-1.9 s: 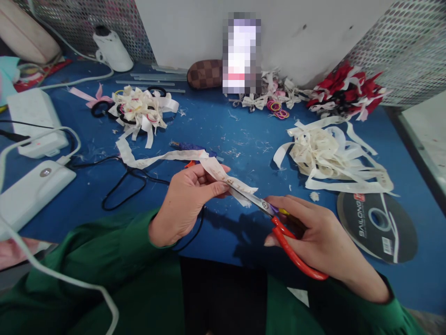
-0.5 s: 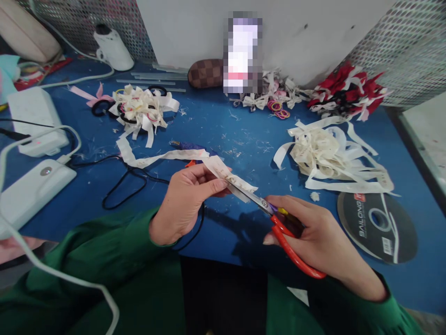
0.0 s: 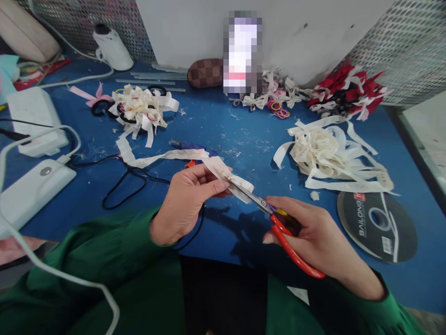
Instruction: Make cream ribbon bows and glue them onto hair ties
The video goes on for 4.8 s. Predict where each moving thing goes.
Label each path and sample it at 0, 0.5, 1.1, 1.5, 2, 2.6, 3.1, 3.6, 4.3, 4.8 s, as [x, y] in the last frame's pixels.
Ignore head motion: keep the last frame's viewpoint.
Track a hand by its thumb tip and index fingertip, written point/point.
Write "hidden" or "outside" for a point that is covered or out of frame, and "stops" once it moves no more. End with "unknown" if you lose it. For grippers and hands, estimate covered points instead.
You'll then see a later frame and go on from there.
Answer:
cream printed ribbon strip: [211, 164] [211, 164] [209, 164] [210, 164] [214, 163] [211, 163] [212, 166] [213, 166] [213, 167] [204, 157]
left hand: [236, 181]/[232, 170] [238, 183]/[235, 172] [238, 187]/[235, 175] [239, 186]/[236, 174] [225, 168]/[235, 168] [229, 173]/[226, 171] [233, 177]/[230, 169] [233, 179]/[229, 168] [236, 182]/[233, 165] [211, 157]/[219, 154]

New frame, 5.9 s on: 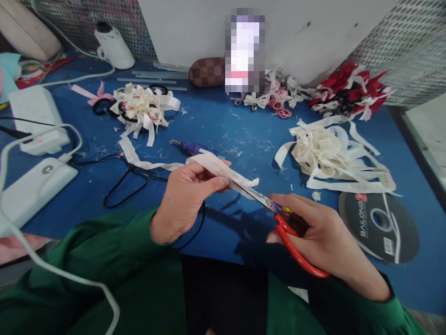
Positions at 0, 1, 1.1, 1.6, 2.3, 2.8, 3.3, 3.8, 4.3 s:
left hand: [233, 177]/[230, 164] [238, 185]/[234, 169] [238, 184]/[233, 169] [233, 175]/[232, 166] [237, 182]/[234, 170] [238, 183]/[237, 172] [237, 186]/[236, 171] [226, 167]/[235, 172] [232, 176]/[230, 169]

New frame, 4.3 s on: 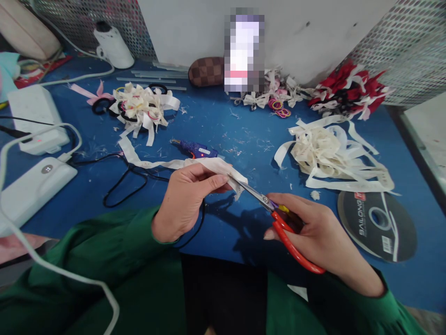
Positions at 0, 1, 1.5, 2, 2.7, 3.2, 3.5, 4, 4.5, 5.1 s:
left hand: [232, 175]/[230, 169] [235, 179]/[231, 159] [237, 182]/[234, 163] [235, 179]/[236, 163] [228, 171]/[227, 165] [233, 176]/[229, 165] [232, 176]/[228, 169] [235, 178]/[231, 167] stops

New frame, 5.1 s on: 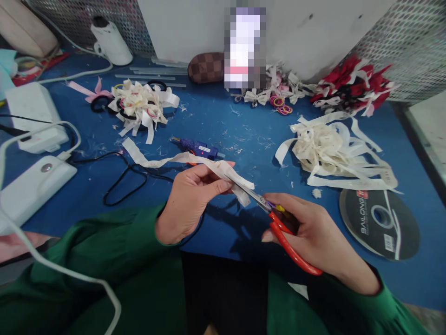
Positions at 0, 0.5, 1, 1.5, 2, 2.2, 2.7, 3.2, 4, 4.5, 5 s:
left hand: [238, 181]/[234, 165] [239, 182]/[235, 164] [223, 159]/[232, 163] [233, 174]/[231, 163] [236, 177]/[234, 163] [235, 178]/[232, 163] [238, 180]/[236, 166] [220, 163]/[233, 162] [232, 174]/[230, 161] stops

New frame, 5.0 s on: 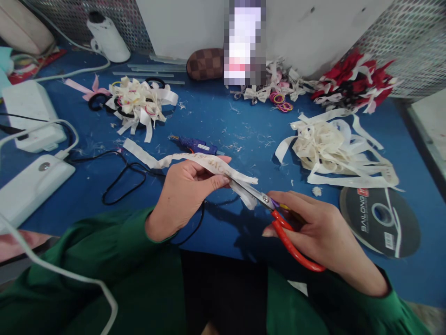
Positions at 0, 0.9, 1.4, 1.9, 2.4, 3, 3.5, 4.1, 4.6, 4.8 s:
left hand: [233, 175]/[231, 162] [231, 173]/[233, 163] [234, 177]/[234, 166] [234, 177]/[234, 160] [237, 183]/[238, 165] [226, 166]/[234, 166] [229, 171]/[230, 167] [234, 177]/[234, 166] [235, 177]/[234, 164] [237, 180]/[237, 165]

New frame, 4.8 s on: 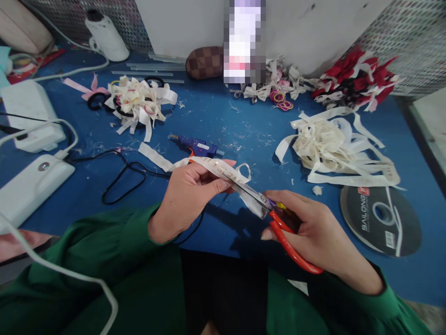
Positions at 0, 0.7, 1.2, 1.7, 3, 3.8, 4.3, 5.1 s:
left hand: [237, 179]/[237, 165] [221, 159]/[233, 167] [231, 169]/[231, 161] [235, 175]/[234, 161] [233, 176]/[234, 162] [233, 174]/[231, 163] [234, 175]/[231, 163] [239, 181]/[236, 165]

